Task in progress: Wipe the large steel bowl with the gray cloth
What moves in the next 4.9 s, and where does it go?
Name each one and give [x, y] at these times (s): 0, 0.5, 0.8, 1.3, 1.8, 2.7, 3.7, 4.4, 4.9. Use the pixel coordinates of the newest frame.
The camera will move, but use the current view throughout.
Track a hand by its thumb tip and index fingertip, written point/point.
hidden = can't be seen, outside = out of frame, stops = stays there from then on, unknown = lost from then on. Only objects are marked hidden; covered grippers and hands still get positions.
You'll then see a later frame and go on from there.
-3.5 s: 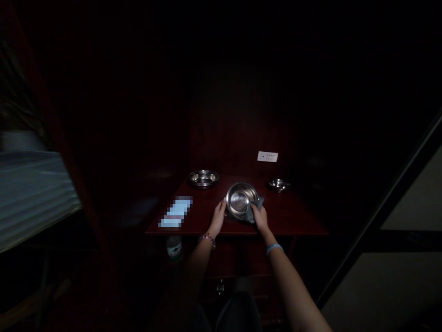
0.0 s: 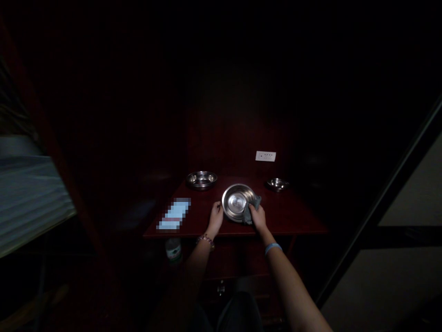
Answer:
left hand: [226, 201]/[225, 203] [223, 202]/[224, 205] [221, 204]/[224, 204] [219, 201]/[223, 206] [235, 209]/[231, 202] [234, 205]/[228, 196] [234, 205]/[225, 193] [231, 205]/[228, 196] [235, 208]/[226, 198]

